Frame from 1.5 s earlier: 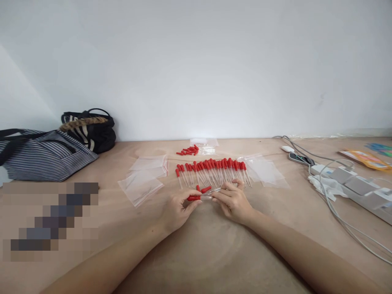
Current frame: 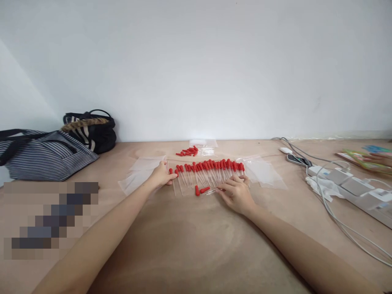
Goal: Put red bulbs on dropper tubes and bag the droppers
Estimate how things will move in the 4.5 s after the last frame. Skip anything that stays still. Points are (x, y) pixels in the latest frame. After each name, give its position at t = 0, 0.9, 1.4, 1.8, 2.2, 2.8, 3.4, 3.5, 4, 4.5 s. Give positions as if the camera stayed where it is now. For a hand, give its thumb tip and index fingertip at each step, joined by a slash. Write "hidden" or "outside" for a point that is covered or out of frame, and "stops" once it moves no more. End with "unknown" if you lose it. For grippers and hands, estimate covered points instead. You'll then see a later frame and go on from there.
red rubber bulb: (197, 190) (196, 191) (193, 193) (191, 196) (191, 193) (192, 194) (192, 198) (192, 200) (191, 202) (198, 200)
clear dropper tube: (212, 192) (214, 195) (214, 190) (213, 192) (208, 194) (206, 194) (205, 198) stops
left hand: (178, 176)/(169, 163) (201, 195)/(198, 195) (189, 194)/(197, 192) (194, 198)/(194, 198) (194, 196)/(197, 194) (195, 197)/(198, 194) (196, 200)/(199, 197) (197, 202)/(199, 198) stops
right hand: (219, 189)/(218, 190) (218, 192)/(219, 193) (228, 186)/(218, 188) (220, 190)/(217, 188) (216, 192)/(216, 194) (214, 196)/(209, 196) (213, 201)/(207, 202) (214, 201)/(207, 202) (212, 200)/(204, 202) (213, 199)/(209, 200)

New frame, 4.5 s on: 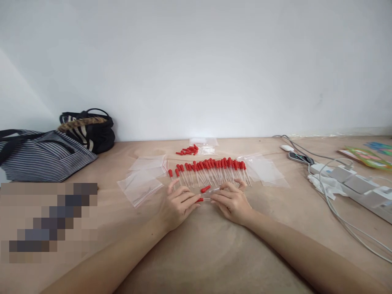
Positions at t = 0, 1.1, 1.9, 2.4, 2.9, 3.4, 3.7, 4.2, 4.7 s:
red rubber bulb: (199, 200) (167, 173) stops
clear dropper tube: (209, 199) (176, 183) (173, 185) stops
red rubber bulb: (205, 189) (205, 189) (206, 189) (194, 196) (194, 200) (193, 199) (193, 199) (192, 201) (194, 202)
clear dropper tube: (215, 189) (216, 190) (216, 190) (222, 184) (216, 197) (207, 198) (205, 199) stops
left hand: (198, 202)/(203, 198) (170, 173)/(174, 176) (203, 185)/(201, 185) (194, 196)/(194, 198) (197, 200)/(201, 201) (197, 200)/(199, 201) (197, 200)/(198, 200) (198, 202)/(199, 203) (199, 204)/(200, 203)
right hand: (215, 199)/(211, 200) (218, 190)/(215, 190) (216, 190)/(214, 190) (228, 185)/(223, 186) (221, 193)/(216, 191) (214, 199)/(209, 197) (212, 202)/(209, 203) stops

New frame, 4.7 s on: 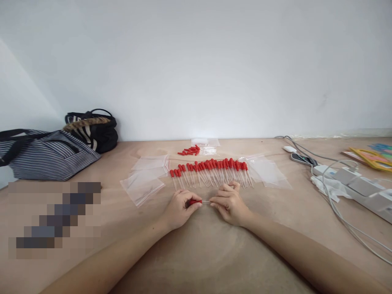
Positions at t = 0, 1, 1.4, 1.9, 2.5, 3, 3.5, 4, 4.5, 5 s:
red rubber bulb: (195, 202) (197, 191) (190, 178) (184, 167) (181, 167) stops
clear dropper tube: (207, 202) (209, 197) (199, 191) (186, 181) stops
clear zip bag: (152, 165) (152, 165) (152, 165) (152, 165) (154, 165) (173, 183) (189, 205) (187, 208) stops
left hand: (200, 204)/(201, 203) (197, 195)/(195, 184) (200, 181)/(195, 183) (190, 171)/(186, 167) (161, 167)/(160, 167) (178, 195)/(177, 200) (207, 220)/(207, 193) (208, 224)/(208, 194) (205, 226)/(206, 194) (204, 220)/(206, 195)
right hand: (212, 203)/(209, 205) (210, 200)/(208, 201) (207, 200)/(205, 201) (214, 204)/(212, 203) (214, 205)/(211, 203) (216, 202)/(213, 202) (216, 204)/(209, 201) (215, 237)/(199, 220) (219, 251)/(202, 228) (234, 169)/(235, 166)

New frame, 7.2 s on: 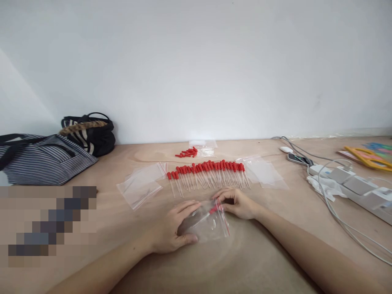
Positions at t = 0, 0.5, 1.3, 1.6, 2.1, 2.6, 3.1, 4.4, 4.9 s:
dropper with red bulb: (244, 172) (244, 172) (239, 165) (240, 184) (237, 190) (236, 192) (223, 202) (202, 211) (202, 211)
dropper with red bulb: hidden hidden hidden hidden (244, 172) (244, 172) (244, 172) (245, 170) (250, 166)
right hand: (217, 209)/(214, 209) (212, 216)/(209, 213) (234, 167)/(240, 172) (233, 186)/(237, 176) (231, 198)/(232, 193) (238, 184)/(233, 189) (228, 203)/(224, 196) (239, 165)/(243, 167) (248, 158)/(246, 156)

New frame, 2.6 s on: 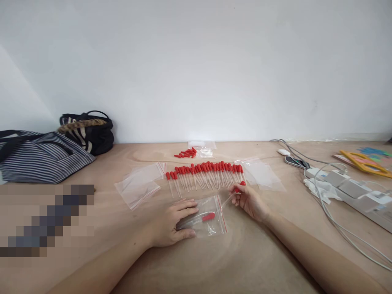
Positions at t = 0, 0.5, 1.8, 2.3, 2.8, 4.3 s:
dropper with red bulb: (234, 193) (222, 202) (199, 210) stops
dropper with red bulb: (243, 173) (243, 173) (243, 171) (248, 167) (233, 195) (201, 217)
right hand: (236, 185)/(232, 191) (226, 204)/(222, 197) (238, 166)/(242, 169) (246, 159)/(245, 158) (237, 182)/(235, 182) (241, 173)/(244, 175)

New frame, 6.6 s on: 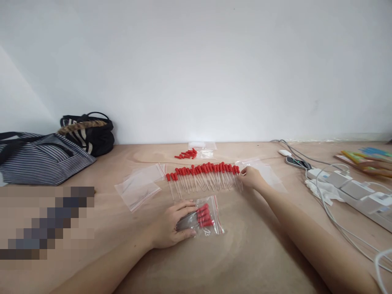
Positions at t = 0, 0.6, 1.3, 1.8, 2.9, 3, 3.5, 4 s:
clear zip bag: (200, 217) (200, 217) (199, 216) (198, 217) (191, 219) (191, 218) (195, 216) (195, 214)
dropper with red bulb: (241, 176) (239, 179) (223, 209) (218, 221) (206, 221) (208, 217) (204, 215) (204, 216)
left hand: (194, 233)/(199, 209) (193, 233)/(199, 208) (193, 230)/(197, 209) (193, 233)/(198, 209) (183, 238)/(189, 214) (182, 236)/(189, 211) (186, 225)/(194, 206) (186, 226)/(191, 206)
right hand: (239, 177)/(241, 177) (233, 182)/(242, 165) (228, 204)/(228, 202) (224, 224)/(229, 220) (217, 222)/(215, 222) (218, 216)/(217, 217) (214, 209)/(206, 211) (212, 204)/(207, 206)

